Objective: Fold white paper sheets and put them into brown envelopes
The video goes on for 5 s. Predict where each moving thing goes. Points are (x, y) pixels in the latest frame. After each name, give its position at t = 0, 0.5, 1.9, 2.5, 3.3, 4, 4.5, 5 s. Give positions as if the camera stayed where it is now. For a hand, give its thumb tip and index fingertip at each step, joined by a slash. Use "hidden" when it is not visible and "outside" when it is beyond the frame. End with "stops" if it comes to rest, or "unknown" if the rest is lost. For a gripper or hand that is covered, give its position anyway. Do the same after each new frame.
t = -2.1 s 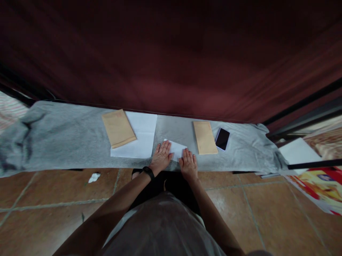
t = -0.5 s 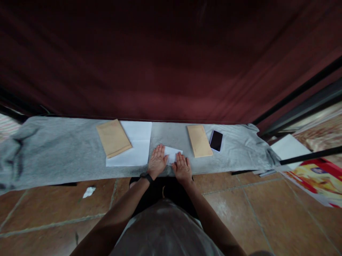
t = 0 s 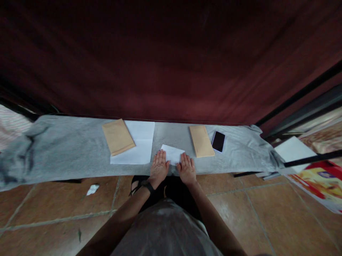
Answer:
left hand: (168, 162)/(165, 153) (168, 167)/(164, 157) (166, 164)/(168, 160) (168, 158)/(166, 156) (166, 154)/(166, 146) (172, 158)/(168, 149) stops
right hand: (178, 164)/(181, 155) (179, 165)/(182, 156) (178, 159)/(178, 159) (179, 158)/(181, 158) (174, 158)/(174, 149) (177, 156)/(179, 148) (177, 153)/(179, 146) (174, 156)/(175, 148)

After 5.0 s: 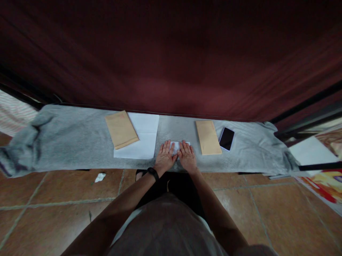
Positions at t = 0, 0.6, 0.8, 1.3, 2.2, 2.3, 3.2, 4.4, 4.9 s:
left hand: (176, 155)/(174, 145) (174, 157)/(170, 145) (175, 158)/(174, 147) (178, 165)/(175, 151) (172, 152)/(171, 143) (171, 148)/(172, 141) (166, 156)/(174, 153) (180, 153)/(176, 143) (174, 155)/(170, 144)
right hand: (179, 152)/(180, 144) (184, 153)/(186, 144) (184, 153)/(186, 145) (183, 153)/(187, 144) (183, 153)/(187, 144) (184, 153)/(187, 144) (195, 153)/(195, 146) (177, 155)/(175, 145) (180, 153)/(182, 144)

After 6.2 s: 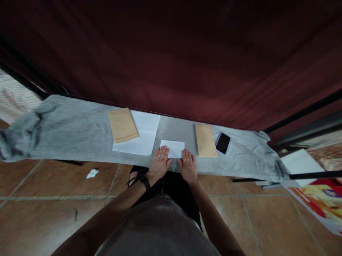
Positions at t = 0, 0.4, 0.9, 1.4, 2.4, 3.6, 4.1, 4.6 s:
left hand: (171, 161)/(169, 149) (171, 165)/(168, 152) (178, 154)/(179, 145) (171, 153)/(170, 143) (167, 163)/(165, 151) (123, 138)/(113, 138) (120, 138)/(115, 141) (118, 138)/(115, 139)

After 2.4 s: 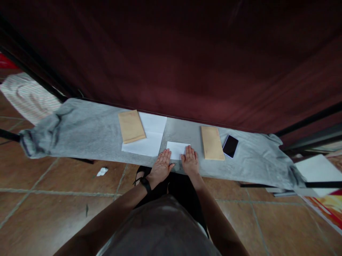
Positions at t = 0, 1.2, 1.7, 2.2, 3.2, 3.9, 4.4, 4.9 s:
brown envelope: (132, 126) (132, 127) (132, 127) (131, 129) (143, 138) stops
left hand: (173, 164)/(171, 153) (131, 139)/(122, 138) (129, 139)/(124, 142) (128, 139)/(124, 140) (158, 152)/(154, 155) (182, 157)/(181, 147) (178, 157)/(183, 147) (177, 156)/(178, 147)
right hand: (183, 156)/(187, 148) (183, 156)/(188, 148) (183, 156)/(188, 148) (183, 156)/(188, 148) (183, 156)/(188, 148) (185, 157)/(188, 148) (177, 153)/(178, 145) (180, 154)/(181, 146)

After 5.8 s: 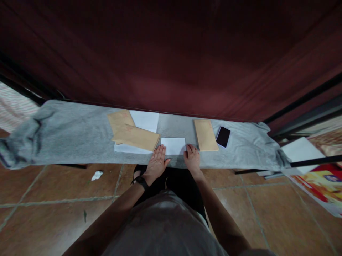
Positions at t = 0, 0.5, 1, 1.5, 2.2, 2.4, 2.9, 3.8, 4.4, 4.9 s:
left hand: (169, 159)/(165, 148) (170, 160)/(166, 148) (172, 151)/(172, 144) (175, 149)/(173, 140) (166, 157)/(172, 150) (164, 155)/(171, 151) (169, 144)/(169, 141) (173, 152)/(173, 146) (177, 154)/(178, 144) (175, 154)/(177, 144)
right hand: (186, 152)/(187, 146) (187, 152)/(186, 149) (173, 153)/(171, 145) (178, 151)/(180, 142) (186, 155)/(186, 147) (183, 158)/(183, 149) (192, 148)/(190, 150) (189, 148)/(191, 146) (181, 147)/(181, 142) (177, 152)/(178, 143)

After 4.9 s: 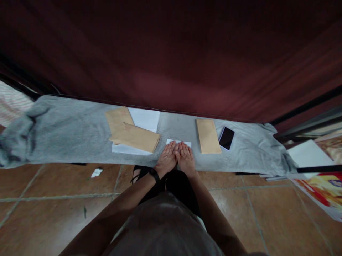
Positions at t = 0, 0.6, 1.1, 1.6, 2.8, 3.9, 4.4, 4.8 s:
brown envelope: (135, 137) (135, 137) (135, 137) (135, 137) (135, 137) (157, 164) (161, 178) (161, 175)
left hand: (175, 156)/(178, 145) (176, 160)/(173, 147) (171, 160)/(172, 148) (172, 163)/(170, 150) (145, 169)/(144, 157) (161, 177)/(176, 161) (164, 189)/(181, 180) (155, 183)/(170, 170)
right hand: (177, 153)/(179, 145) (184, 155)/(188, 146) (171, 151)/(172, 143) (181, 154)/(184, 144) (156, 145)/(155, 145) (175, 173)/(170, 166) unknown

